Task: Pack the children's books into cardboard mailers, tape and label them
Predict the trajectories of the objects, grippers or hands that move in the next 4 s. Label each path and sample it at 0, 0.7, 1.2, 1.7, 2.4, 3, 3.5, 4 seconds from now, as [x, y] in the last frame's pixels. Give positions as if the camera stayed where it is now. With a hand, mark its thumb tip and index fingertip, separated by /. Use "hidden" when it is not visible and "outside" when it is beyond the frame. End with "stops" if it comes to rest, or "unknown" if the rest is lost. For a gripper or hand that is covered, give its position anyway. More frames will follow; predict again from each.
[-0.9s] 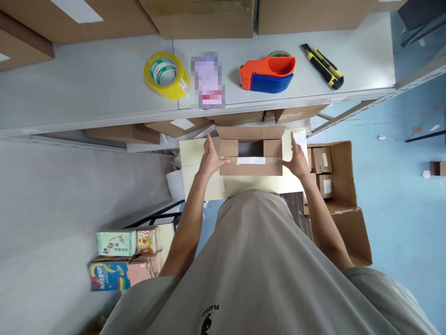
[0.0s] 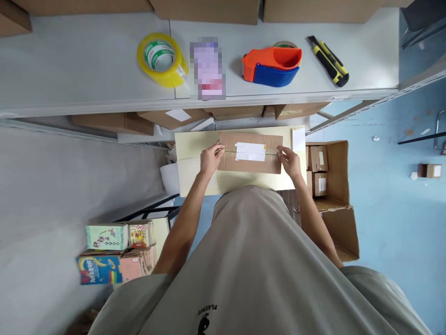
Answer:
orange and blue tape dispenser: [272, 65] [272, 65] [272, 67] [257, 118] [241, 162] [230, 172] [226, 169] [218, 148]
left hand: [222, 150]/[225, 147] [221, 152]/[225, 146] [249, 94]/[258, 86] [246, 146]/[246, 143] [221, 162]/[223, 149] [203, 165]/[213, 164] [208, 158]/[211, 164] [214, 148]/[214, 156]
right hand: [277, 152]/[276, 148] [277, 149]/[275, 147] [264, 84]/[273, 62] [252, 135]/[258, 127] [232, 177]/[243, 168] [226, 187]/[236, 179] [217, 175]/[236, 172] [209, 152]/[223, 153]

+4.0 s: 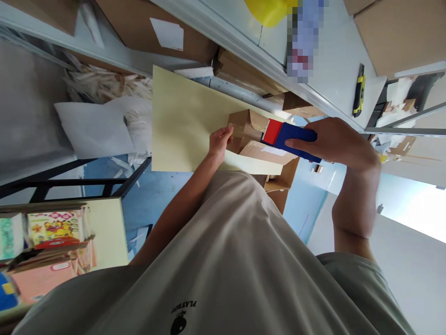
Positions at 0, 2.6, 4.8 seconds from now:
orange and blue tape dispenser: [289, 139] [272, 134] [268, 140]
left hand: [236, 123]/[231, 132] [254, 137]/[253, 128] [244, 141]/[241, 132]
right hand: [285, 142]/[307, 150] [265, 141]/[284, 141] [271, 147]/[277, 138]

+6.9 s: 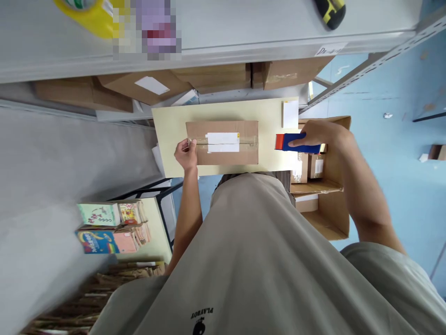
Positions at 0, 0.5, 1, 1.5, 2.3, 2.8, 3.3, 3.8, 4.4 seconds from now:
brown cardboard mailer box: [222, 142] [221, 143] [223, 144] [209, 126] [194, 131] stops
orange and blue tape dispenser: [296, 142] [282, 140] [269, 138] [254, 138] [257, 152] [258, 159] [263, 164] [262, 166] [263, 169]
left hand: [193, 140]/[189, 140] [192, 140]/[189, 141] [195, 141]/[194, 139] [185, 146]/[181, 142] [182, 160]/[176, 155] [241, 165]/[243, 154] [246, 166]/[247, 155] [249, 168]/[246, 169] [240, 168]/[238, 171]

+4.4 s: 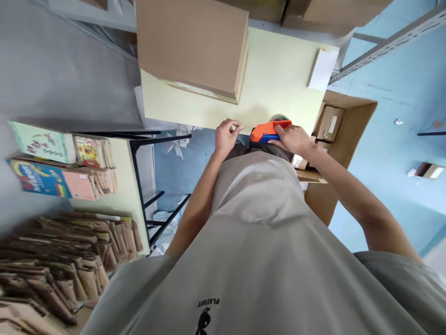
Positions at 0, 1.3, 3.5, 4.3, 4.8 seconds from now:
brown cardboard mailer box: [192, 48] [192, 48] [199, 59] [196, 60] [187, 67]
orange and blue tape dispenser: [270, 131] [277, 112] [261, 118] [263, 51] [237, 102]
left hand: [243, 122]/[240, 126] [226, 99]/[222, 103] [225, 82]/[218, 85] [215, 80]/[199, 86] [183, 91]/[154, 50]
right hand: [267, 139]/[274, 127] [271, 122]/[284, 107] [263, 126]/[263, 120] [262, 58]/[262, 52] [245, 105]/[237, 104]

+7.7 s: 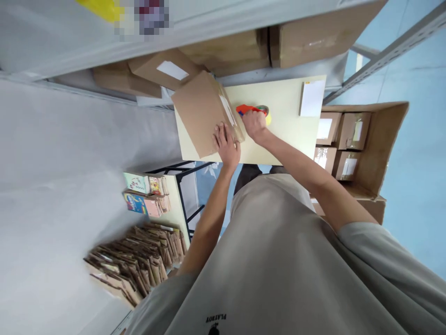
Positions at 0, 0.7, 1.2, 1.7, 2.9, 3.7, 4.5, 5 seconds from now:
brown cardboard mailer box: [207, 114] [179, 118] [179, 118] [201, 111] [201, 112] [208, 117] [240, 121] [240, 121]
left hand: [240, 138]/[229, 122] [211, 45]/[211, 12] [203, 62]/[205, 12] [229, 125]/[227, 111] [230, 127]/[226, 112] [198, 78]/[198, 86] [205, 108]/[219, 113] [217, 103]/[205, 100]

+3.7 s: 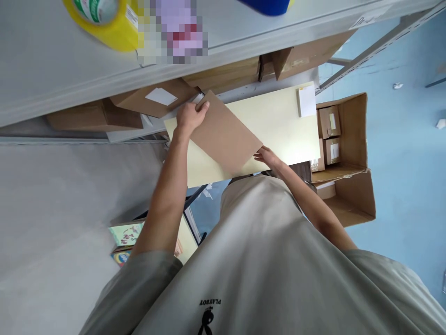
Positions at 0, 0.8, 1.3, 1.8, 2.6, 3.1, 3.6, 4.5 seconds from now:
brown cardboard mailer box: [224, 133] [257, 129] [251, 131] [257, 127] stops
white label sheet: [307, 100] [307, 100] [307, 100] [307, 100] [307, 100] [306, 100] [305, 112] [307, 113]
left hand: [213, 96]/[205, 104] [222, 125]/[230, 127] [234, 117]/[216, 117] [271, 116]/[254, 100] [317, 117]/[311, 92] [312, 122]/[305, 104] [308, 126]/[300, 110] [309, 133]/[301, 110]
right hand: [256, 149]/[250, 146] [295, 104]/[275, 116] [289, 108]/[288, 100] [286, 108]/[291, 86] [313, 115]/[305, 104] [314, 119]/[301, 117] [316, 127]/[302, 130] [313, 132]/[303, 134]

